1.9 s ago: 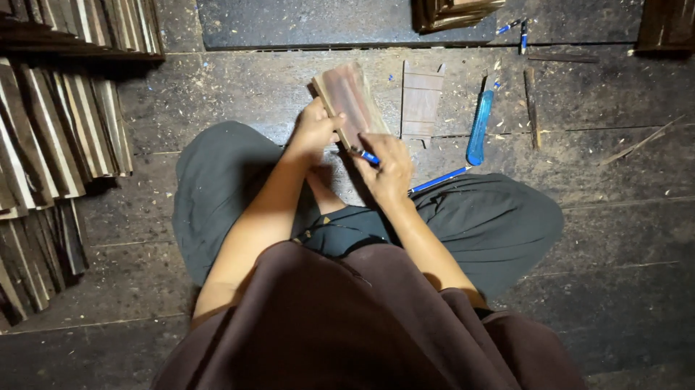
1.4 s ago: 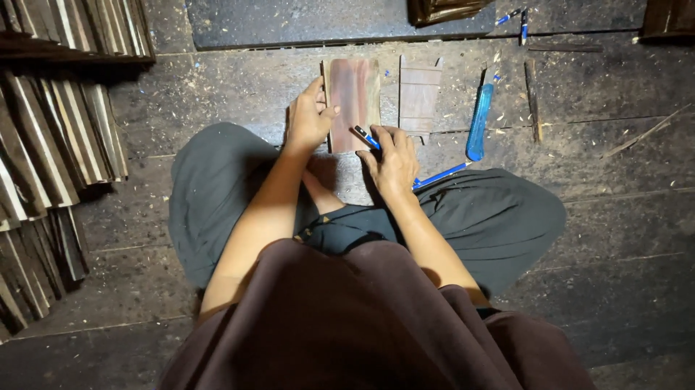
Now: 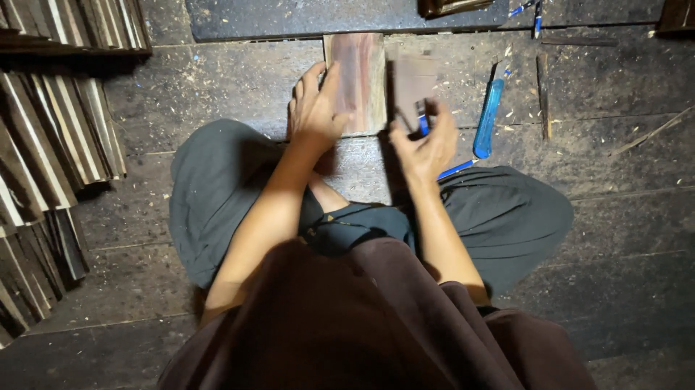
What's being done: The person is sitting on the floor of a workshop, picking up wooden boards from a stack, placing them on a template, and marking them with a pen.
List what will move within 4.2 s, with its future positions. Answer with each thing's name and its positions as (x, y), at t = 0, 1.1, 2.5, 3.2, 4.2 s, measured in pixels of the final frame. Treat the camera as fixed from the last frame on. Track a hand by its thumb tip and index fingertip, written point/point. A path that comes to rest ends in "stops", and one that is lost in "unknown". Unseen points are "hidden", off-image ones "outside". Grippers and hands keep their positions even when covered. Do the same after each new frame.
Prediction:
reddish-brown wooden board: (356, 83) (359, 92) (392, 98) (358, 102) (358, 88)
notched wooden template: (416, 91) (364, 101) hidden (362, 106) (361, 90)
blue pencil: (422, 122) (402, 109) (435, 108) (406, 103) (388, 125)
left hand: (347, 117)/(335, 66) (350, 105)/(333, 79) (376, 96)/(370, 107) (353, 110)/(329, 75) (324, 126)/(337, 75)
right hand: (393, 127)/(429, 100) (374, 122)/(394, 102) (399, 100)/(420, 95) (376, 108)/(391, 100) (363, 133)/(381, 115)

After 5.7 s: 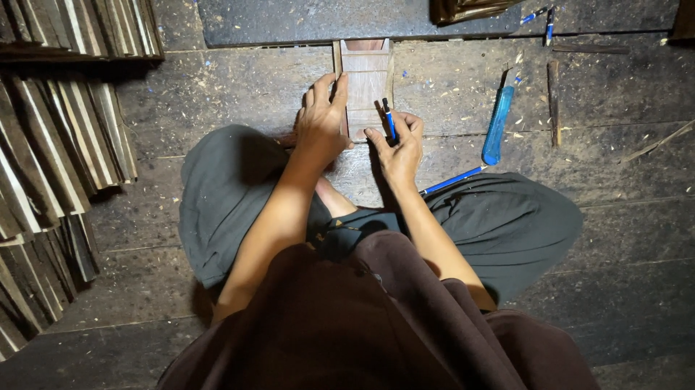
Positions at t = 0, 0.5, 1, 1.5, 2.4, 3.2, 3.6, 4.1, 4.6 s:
reddish-brown wooden board: (364, 89) (364, 89) (364, 89) (364, 89) (364, 89) (364, 89) (364, 89) (363, 86) (378, 67)
notched wooden template: (366, 91) (365, 91) (365, 92) (367, 91) (366, 87) (364, 87) (363, 86) (422, 87) (436, 81)
blue pencil: (390, 122) (390, 123) (389, 122) (391, 121) (457, 116) (390, 118) (393, 113) (433, 117) (438, 104)
left hand: (347, 144)/(346, 76) (349, 143)/(342, 77) (348, 144)/(339, 77) (355, 139)/(342, 79) (343, 123)/(340, 70) (344, 122)/(342, 73) (340, 115)/(343, 73) (344, 144)/(353, 77) (351, 87)/(360, 70)
right hand: (366, 132)/(387, 112) (370, 132)/(387, 113) (367, 132)/(387, 112) (368, 132)/(387, 113) (432, 118)/(437, 105) (365, 133)/(384, 103) (363, 130)/(388, 97) (403, 121)/(439, 95) (410, 114)/(441, 96)

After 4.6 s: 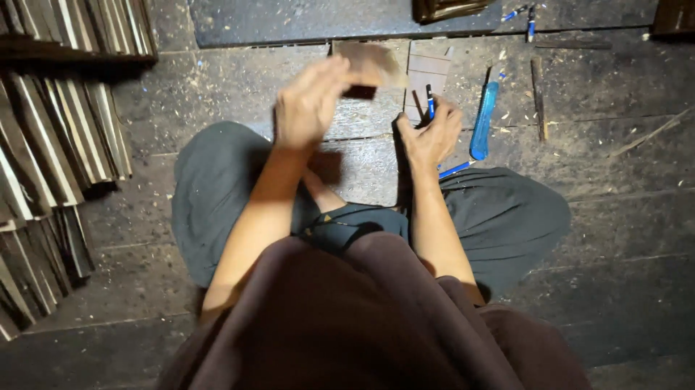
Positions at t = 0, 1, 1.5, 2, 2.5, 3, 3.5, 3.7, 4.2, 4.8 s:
reddish-brown wooden board: (367, 67) (357, 54) (353, 66) (354, 65) (367, 93) (356, 89) stops
notched wooden template: (427, 82) (428, 84) (428, 84) (428, 84) (428, 84) (428, 84) (429, 82) (383, 90) (362, 93) (359, 95)
blue pencil: (430, 105) (429, 106) (430, 103) (430, 104) (429, 105) (430, 101) (439, 109) (403, 122) (383, 123) (379, 122)
left hand: (342, 88)/(349, 70) (318, 19)/(324, 14) (311, 32)/(317, 29) (314, 31)/(320, 28) (359, 114)/(349, 120) (343, 124)/(339, 129) (338, 139)/(335, 117) (340, 144)/(338, 117) (352, 150)/(338, 91) (350, 147)/(340, 89)
right hand: (403, 116)/(433, 97) (403, 117)/(433, 97) (404, 116)/(434, 97) (403, 117)/(434, 97) (400, 118)/(431, 100) (398, 116)/(432, 98) (401, 112)/(441, 96) (365, 129)/(405, 103) (362, 134)/(381, 113) (360, 132)/(376, 110)

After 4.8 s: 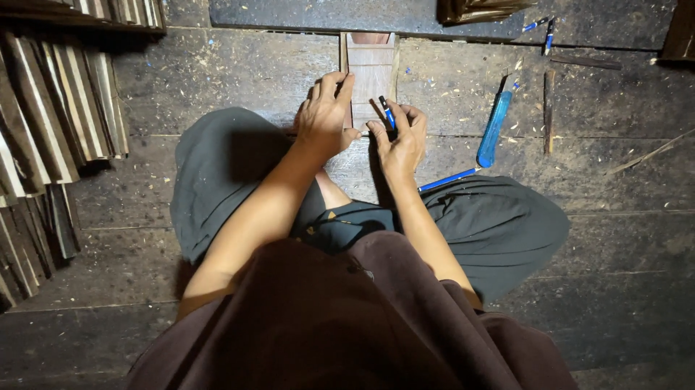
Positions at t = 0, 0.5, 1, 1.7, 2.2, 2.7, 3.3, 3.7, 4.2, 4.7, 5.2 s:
blue pencil: (389, 115) (388, 113) (393, 111) (392, 111) (391, 111) (398, 110) (450, 110) (400, 91) (391, 89) (390, 88) (472, 102)
left hand: (356, 138)/(352, 77) (355, 132)/(351, 75) (355, 136)/(351, 75) (358, 129)/(351, 73) (357, 129)/(349, 74) (362, 130)/(352, 68) (385, 126)/(374, 76) (356, 110)/(345, 65) (354, 108)/(344, 66) (355, 107)/(344, 65) (378, 114)/(365, 74)
right hand: (368, 123)/(387, 102) (368, 123)/(388, 102) (369, 126)/(394, 97) (369, 126)/(391, 99) (370, 125)/(390, 99) (377, 120)/(398, 93) (466, 94)/(442, 87) (380, 93)/(390, 84) (377, 91)/(384, 84) (378, 91)/(387, 78) (478, 90)/(463, 89)

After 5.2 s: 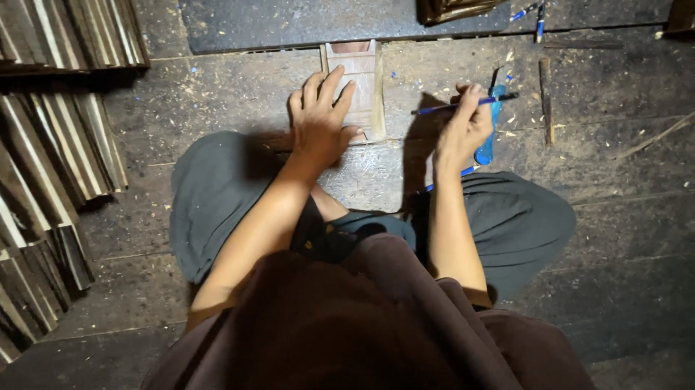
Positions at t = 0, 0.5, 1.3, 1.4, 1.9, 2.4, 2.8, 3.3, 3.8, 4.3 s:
blue pencil: (465, 104) (411, 88) (409, 75) (407, 77) (405, 132) (416, 79) (415, 163) (412, 84) (406, 93) (414, 152)
left hand: (368, 123)/(351, 83) (356, 129)/(352, 84) (356, 129)/(352, 84) (357, 130)/(353, 84) (361, 128)/(352, 88) (352, 129)/(350, 88) (354, 131)/(350, 87) stops
right hand: (470, 92)/(454, 91) (405, 87)/(409, 78) (397, 67)/(397, 64) (397, 70)/(397, 67) (395, 122)/(400, 135) (405, 72)/(407, 85) (401, 159)/(404, 158) (397, 74)/(398, 75) (394, 84)/(394, 92) (404, 138)/(398, 148)

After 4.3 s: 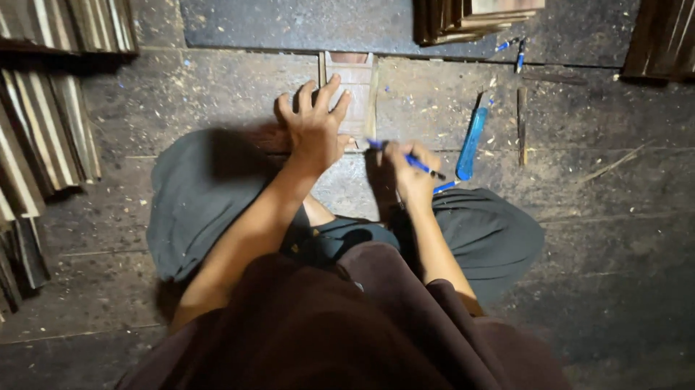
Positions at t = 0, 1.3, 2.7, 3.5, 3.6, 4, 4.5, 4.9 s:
blue pencil: (405, 158) (402, 135) (327, 145) (331, 118) (331, 123) (331, 143) (343, 197) (334, 166)
left hand: (348, 139)/(349, 94) (349, 138)/(350, 95) (337, 77)/(344, 36) (337, 68)/outside (331, 60)/outside (348, 79)/outside (344, 78)/outside (347, 81)/outside
right hand: (395, 144)/(389, 154) (383, 124)/(382, 131) (323, 156)/(319, 133) (325, 133)/(323, 102) (321, 107)/(316, 74) (319, 149)/(324, 120) (336, 193)/(334, 183) (316, 169)/(326, 150)

